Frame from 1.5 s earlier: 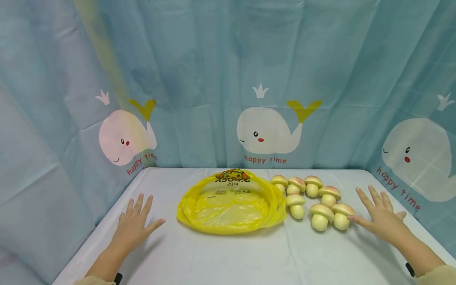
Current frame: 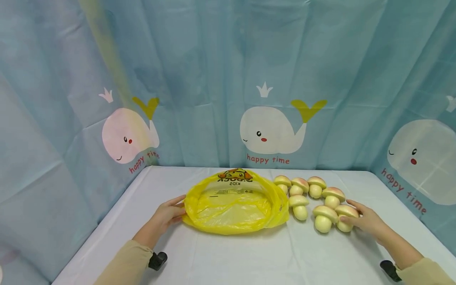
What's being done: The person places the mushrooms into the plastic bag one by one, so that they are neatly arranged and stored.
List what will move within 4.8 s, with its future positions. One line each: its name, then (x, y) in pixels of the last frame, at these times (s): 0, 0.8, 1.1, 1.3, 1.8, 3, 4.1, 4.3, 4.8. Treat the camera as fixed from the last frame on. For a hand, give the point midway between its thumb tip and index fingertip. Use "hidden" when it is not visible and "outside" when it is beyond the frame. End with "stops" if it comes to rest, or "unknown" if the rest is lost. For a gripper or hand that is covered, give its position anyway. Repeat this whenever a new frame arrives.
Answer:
cream toy mushroom with pink cap: (346, 218) (354, 210) (352, 204) (347, 199) (332, 191) (282, 182) (246, 185) (242, 185) (233, 187)
left hand: (180, 205) (181, 206) (182, 207) (183, 207) (184, 208) (185, 199) stops
right hand: (343, 209) (354, 201) (351, 197) (349, 193) (332, 189) (279, 179) (243, 183) (241, 183) (229, 189)

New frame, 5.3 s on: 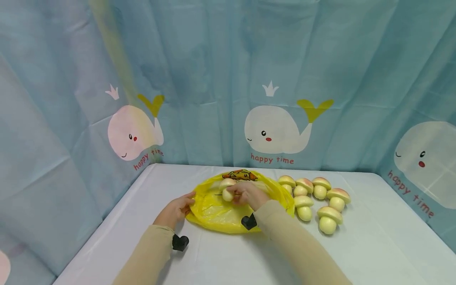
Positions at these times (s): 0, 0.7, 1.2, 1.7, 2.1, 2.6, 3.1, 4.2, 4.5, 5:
right hand: (224, 190) (220, 191) (221, 191) (229, 185) (241, 180) (260, 177) (275, 178) (317, 181) (325, 185) (329, 191)

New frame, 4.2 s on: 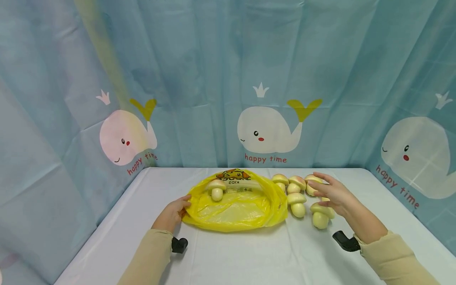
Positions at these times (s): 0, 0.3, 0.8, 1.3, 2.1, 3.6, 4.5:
cream toy mushroom with pink cap: (321, 215) (321, 215) (321, 215) (321, 215) (320, 215) (313, 192) (292, 183)
right hand: (309, 178) (317, 181) (321, 187) (322, 197) (318, 204) (312, 187) (289, 177)

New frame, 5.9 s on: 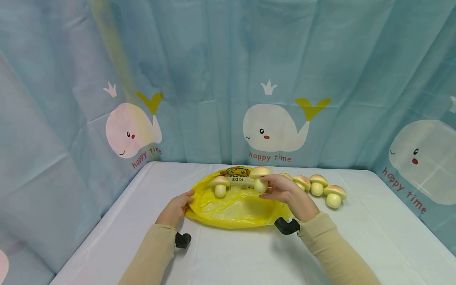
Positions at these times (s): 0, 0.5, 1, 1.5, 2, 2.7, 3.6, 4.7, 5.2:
cream toy mushroom with pink cap: (261, 179) (250, 179) (244, 180) (242, 182) (242, 185) stops
right hand: (256, 179) (245, 180) (240, 182) (238, 184) (238, 187) (235, 187) (237, 188) (240, 189) (248, 186)

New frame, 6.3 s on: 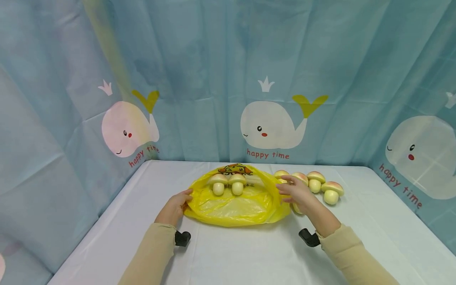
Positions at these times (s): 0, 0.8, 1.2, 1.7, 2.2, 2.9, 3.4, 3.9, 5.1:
cream toy mushroom with pink cap: (296, 207) (296, 207) (296, 207) (296, 207) (299, 200) (300, 201) (299, 195) (292, 185) (256, 186)
right hand: (275, 182) (296, 182) (295, 184) (296, 189) (296, 193) (297, 195) (299, 193) (285, 182) (250, 187)

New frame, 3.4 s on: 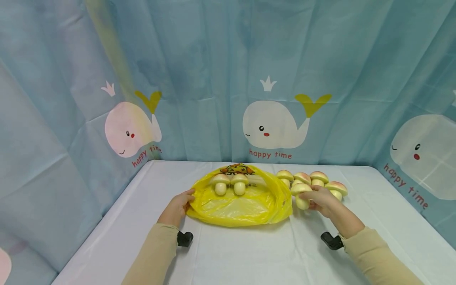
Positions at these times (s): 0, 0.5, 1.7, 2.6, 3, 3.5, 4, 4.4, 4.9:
cream toy mushroom with pink cap: (301, 196) (294, 186) (258, 186) stops
right hand: (301, 193) (288, 182) (252, 187) (253, 193) (254, 193) (253, 194) (253, 192) (254, 192) (258, 191)

